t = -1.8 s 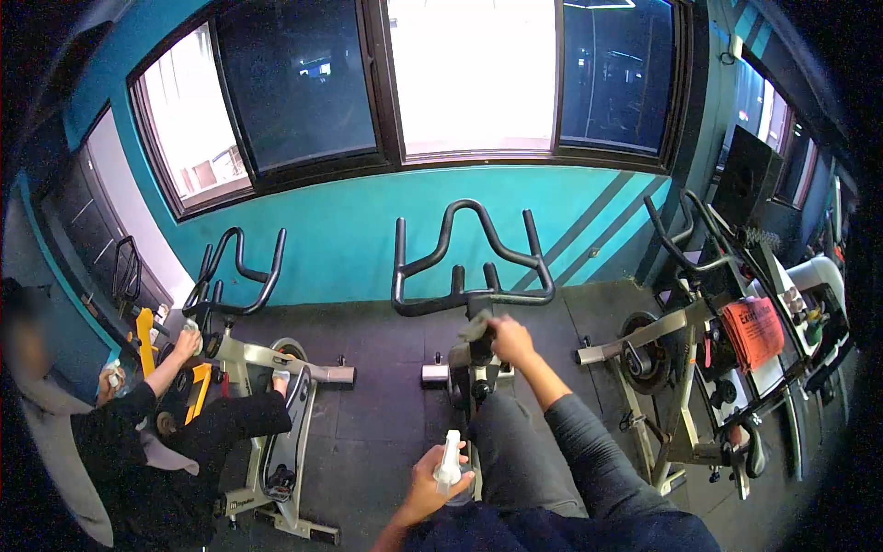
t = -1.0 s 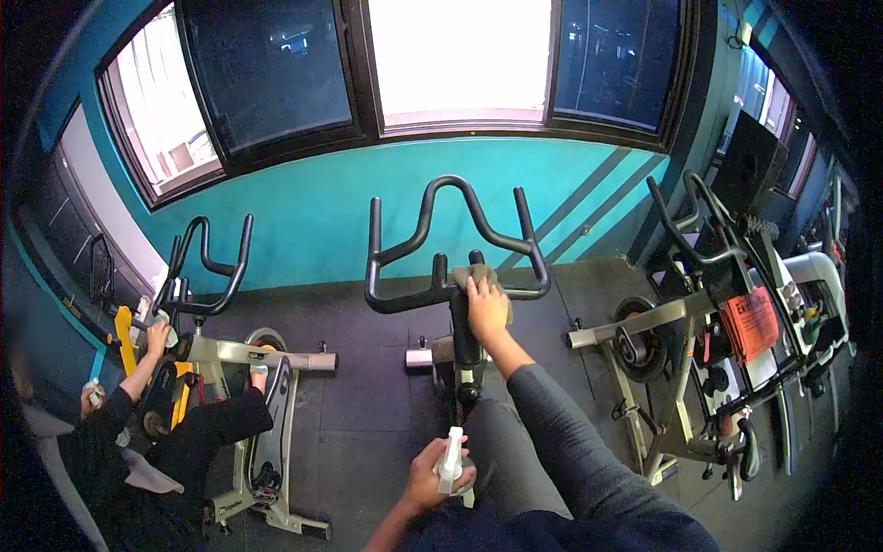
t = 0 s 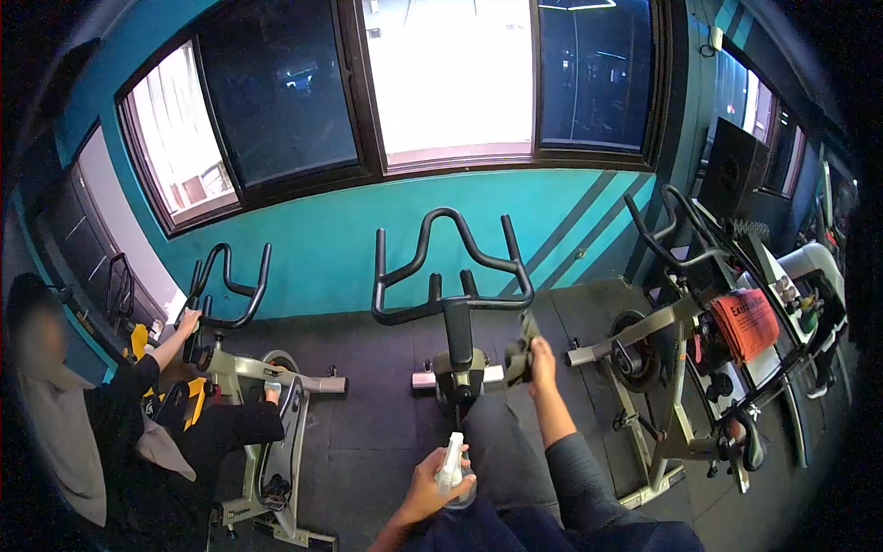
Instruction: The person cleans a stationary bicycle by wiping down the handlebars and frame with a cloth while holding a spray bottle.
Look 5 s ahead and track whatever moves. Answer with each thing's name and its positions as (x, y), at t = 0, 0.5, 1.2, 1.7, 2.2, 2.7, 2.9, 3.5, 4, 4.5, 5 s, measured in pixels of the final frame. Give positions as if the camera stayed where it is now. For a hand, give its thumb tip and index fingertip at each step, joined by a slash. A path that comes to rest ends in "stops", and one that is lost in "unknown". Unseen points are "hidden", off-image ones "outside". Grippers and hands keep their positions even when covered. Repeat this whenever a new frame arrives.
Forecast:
olive-grey cleaning cloth: (521, 351) (478, 279) (523, 293) (485, 293) (514, 311) (458, 294) (461, 329) (457, 299) (461, 323) (467, 347) (464, 347)
clear spray bottle with white nozzle: (454, 475) (474, 408) (482, 410) (497, 410) (494, 413) (496, 415) (496, 411) (466, 416) (444, 417) (423, 470) (401, 483)
left hand: (473, 479)/(464, 452) (491, 411)/(483, 382) (492, 412)/(488, 392) (506, 411)/(498, 384) (505, 415)/(495, 387) (507, 417)/(497, 388) (507, 416)/(495, 387) (485, 419)/(484, 399) (462, 421)/(457, 393) (443, 475)/(438, 458) (421, 487)/(413, 469)
right hand: (533, 340)/(533, 333) (479, 292)/(483, 273) (522, 302)/(523, 292) (481, 299)/(485, 292) (512, 294)/(517, 294) (458, 311)/(458, 295) (463, 348)/(460, 328) (457, 317)/(456, 296) (460, 342)/(461, 318) (468, 362)/(464, 343) (462, 353)/(466, 346)

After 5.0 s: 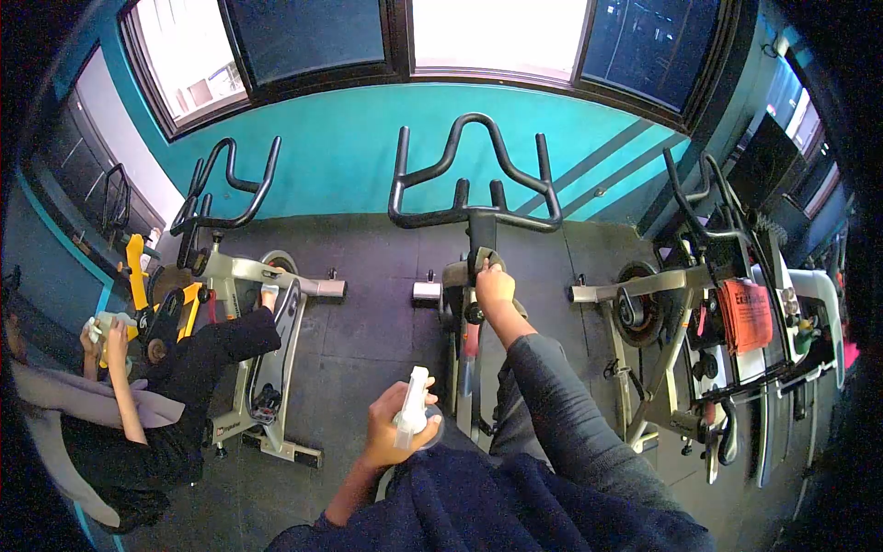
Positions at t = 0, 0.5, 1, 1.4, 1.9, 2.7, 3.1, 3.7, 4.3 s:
olive-grey cleaning cloth: (486, 262) (485, 262) (488, 265) (613, 377) (632, 401) (614, 398) (609, 399) (498, 333) (474, 312)
clear spray bottle with white nozzle: (415, 413) (422, 409) (415, 417) (426, 415) (436, 416) (445, 395) (448, 404) (437, 423) (437, 442)
left hand: (437, 419)/(431, 397) (439, 419)/(433, 381) (437, 427)/(429, 394) (445, 419)/(442, 387) (462, 410)/(454, 384) (469, 389)/(459, 366) (464, 397)/(457, 372) (458, 431)/(449, 403) (462, 446)/(452, 425)
right hand: (483, 268)/(488, 262) (484, 272)/(488, 258) (483, 287)/(491, 264) (633, 361)/(622, 353) (657, 391)/(646, 377) (639, 384)/(628, 369) (634, 387)/(621, 372) (494, 346)/(496, 325) (469, 328)/(464, 314)

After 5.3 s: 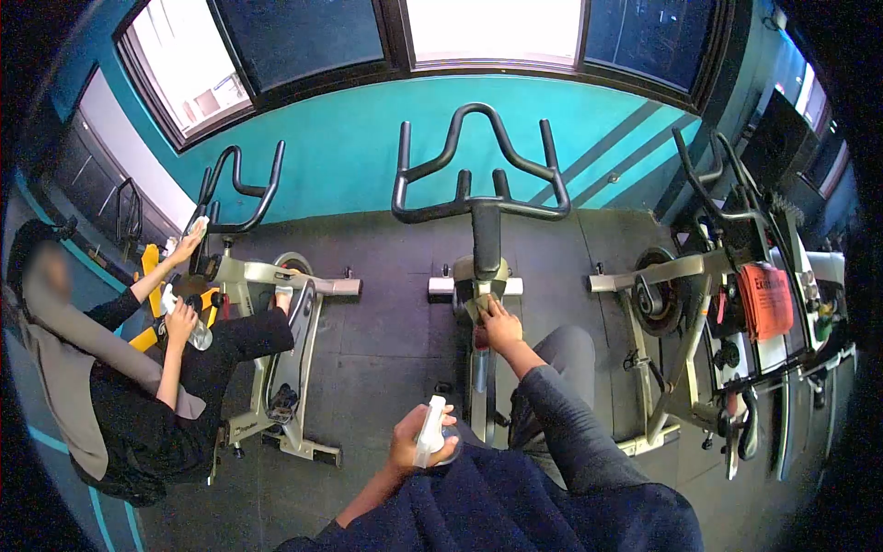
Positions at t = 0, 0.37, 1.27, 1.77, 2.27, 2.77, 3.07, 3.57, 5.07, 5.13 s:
olive-grey cleaning cloth: (484, 304) (477, 304) (492, 320) (484, 306) (492, 301) (478, 349) (499, 303) (491, 371) (476, 350) (475, 350)
clear spray bottle with white nozzle: (433, 433) (454, 429) (450, 436) (445, 438) (445, 433) (450, 434) (457, 433) (452, 434) (446, 423) (447, 425)
left hand: (454, 439)/(445, 405) (473, 434)/(468, 401) (469, 440)/(461, 409) (466, 440)/(461, 418) (465, 437)/(460, 416) (468, 436)/(464, 409) (475, 436)/(473, 415) (474, 436)/(469, 415) (468, 425)/(463, 402) (468, 427)/(465, 405)
right hand: (480, 328)/(479, 309) (475, 319)/(469, 304) (494, 338)/(487, 328) (485, 330)/(474, 310) (495, 323)/(493, 298) (490, 365)/(479, 346) (504, 328)/(500, 303) (494, 380)/(489, 371) (477, 357)/(475, 348) (479, 363)/(473, 353)

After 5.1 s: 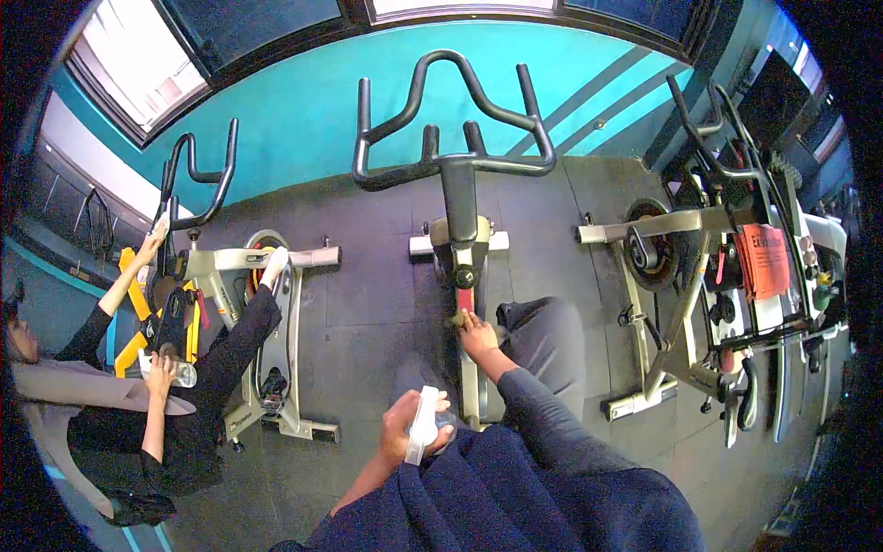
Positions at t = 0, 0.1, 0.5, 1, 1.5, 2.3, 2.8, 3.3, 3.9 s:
olive-grey cleaning cloth: (461, 320) (460, 322) (465, 294) (507, 291) (459, 195) (454, 202) (450, 167) (453, 190) (511, 331)
clear spray bottle with white nozzle: (425, 426) (427, 428) (429, 434) (426, 432) (416, 426) (419, 425) (425, 398) (410, 372) (408, 317)
left hand: (450, 426)/(442, 403) (450, 428)/(444, 405) (452, 433)/(443, 407) (455, 436)/(444, 411) (441, 426)/(430, 402) (444, 428)/(430, 396) (446, 401)/(427, 362) (429, 361)/(412, 329) (435, 299)/(419, 271)
right hand: (462, 328)/(460, 318) (464, 335)/(458, 324) (460, 307)/(460, 302) (513, 281)/(510, 268) (434, 214)/(433, 188) (439, 227)/(444, 191) (436, 188)/(443, 156) (444, 215)/(450, 180) (510, 310)/(514, 299)

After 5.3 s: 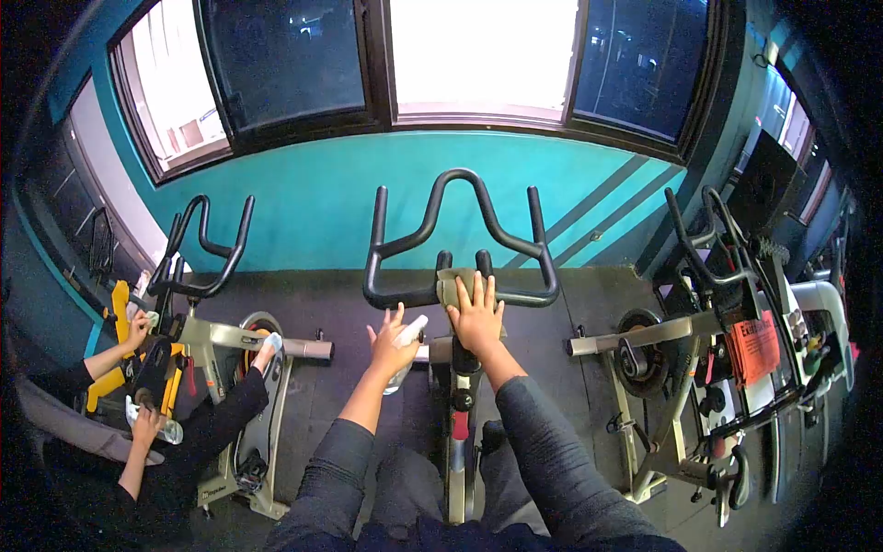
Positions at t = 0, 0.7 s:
olive-grey cleaning cloth: (459, 288) (467, 330)
clear spray bottle with white nozzle: (402, 353) (400, 332)
left hand: (417, 344)/(420, 330) (417, 328)/(422, 309)
right hand: (450, 307)/(460, 279) (455, 359)/(468, 327)

